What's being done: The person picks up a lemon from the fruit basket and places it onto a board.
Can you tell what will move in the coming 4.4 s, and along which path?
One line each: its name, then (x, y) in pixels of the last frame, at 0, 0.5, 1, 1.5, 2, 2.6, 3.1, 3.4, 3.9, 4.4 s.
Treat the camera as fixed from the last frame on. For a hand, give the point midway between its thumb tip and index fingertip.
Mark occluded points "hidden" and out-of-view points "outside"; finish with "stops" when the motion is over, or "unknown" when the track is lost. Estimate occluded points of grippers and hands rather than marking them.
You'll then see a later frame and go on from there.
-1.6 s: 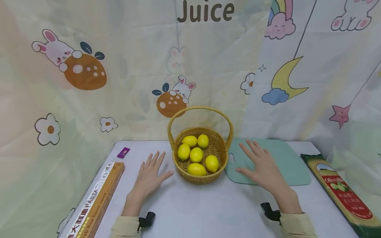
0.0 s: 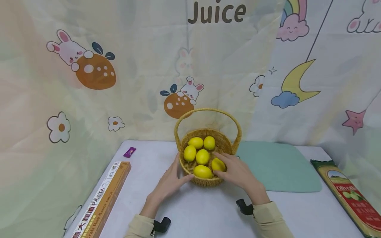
yellow lemon: (218, 165) (216, 166) (214, 166) (218, 160) (235, 157) (250, 155) (246, 153) (246, 150) (246, 147) (248, 143)
right hand: (215, 163) (212, 162) (214, 165) (218, 161) (234, 159) (252, 156) (252, 152) (252, 150) (251, 148) (252, 144)

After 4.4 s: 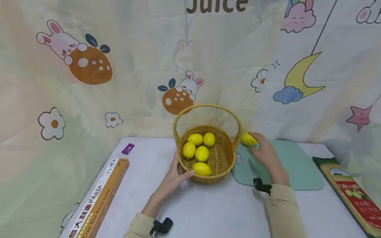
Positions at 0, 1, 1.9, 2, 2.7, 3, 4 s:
yellow lemon: (202, 169) (202, 169) (202, 169) (202, 169) (200, 169) (200, 168) (207, 162)
right hand: (253, 141) (239, 138) (205, 162) (204, 163) (198, 169) (199, 169) (206, 163)

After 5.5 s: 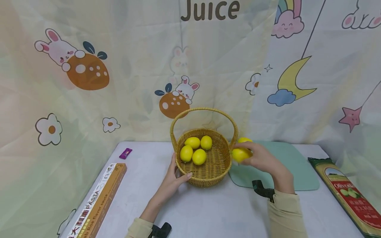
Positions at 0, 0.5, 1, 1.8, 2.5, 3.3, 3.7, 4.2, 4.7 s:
yellow lemon: (240, 154) (245, 156) (245, 157) (246, 154) stops
right hand: (240, 156) (245, 157) (247, 157) (250, 154) (250, 148) (245, 143) (239, 143) (226, 145) (208, 153)

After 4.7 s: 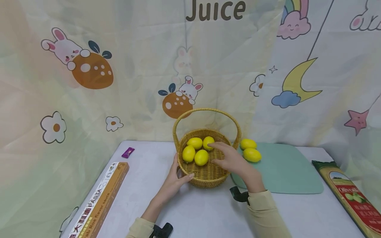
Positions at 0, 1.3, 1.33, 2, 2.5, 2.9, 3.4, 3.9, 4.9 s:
yellow lemon: (201, 157) (200, 164) (200, 165) (201, 167) (212, 165) (223, 159) (247, 155) (262, 159) (257, 166)
right hand: (211, 154) (197, 166) (196, 167) (197, 169) (207, 168) (218, 162) (242, 156) (258, 160) (256, 167)

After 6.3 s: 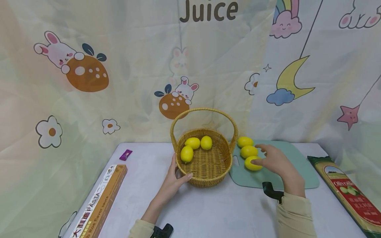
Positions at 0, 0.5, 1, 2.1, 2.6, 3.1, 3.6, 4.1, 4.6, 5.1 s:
yellow lemon: (187, 154) (187, 154) (187, 154) (187, 154) (187, 154) (185, 160) (187, 162) (190, 165) (192, 166) (195, 165)
right hand: (254, 155) (247, 152) (234, 154) (198, 159) (189, 158) (183, 161) (183, 163) (190, 167) (192, 168) (196, 165)

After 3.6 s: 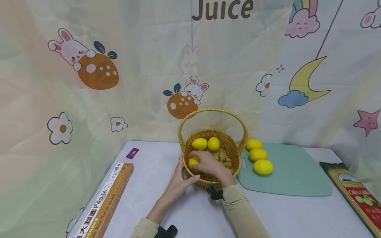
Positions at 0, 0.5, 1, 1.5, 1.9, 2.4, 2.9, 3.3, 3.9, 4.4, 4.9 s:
yellow lemon: (194, 163) (197, 166) (199, 168) (203, 167) (210, 164) (222, 158) (237, 151) (250, 147) (265, 143) (272, 146) (274, 149)
right hand: (191, 164) (197, 168) (199, 169) (204, 166) (210, 165) (222, 159) (237, 152) (248, 149) (265, 145) (273, 146) (275, 149)

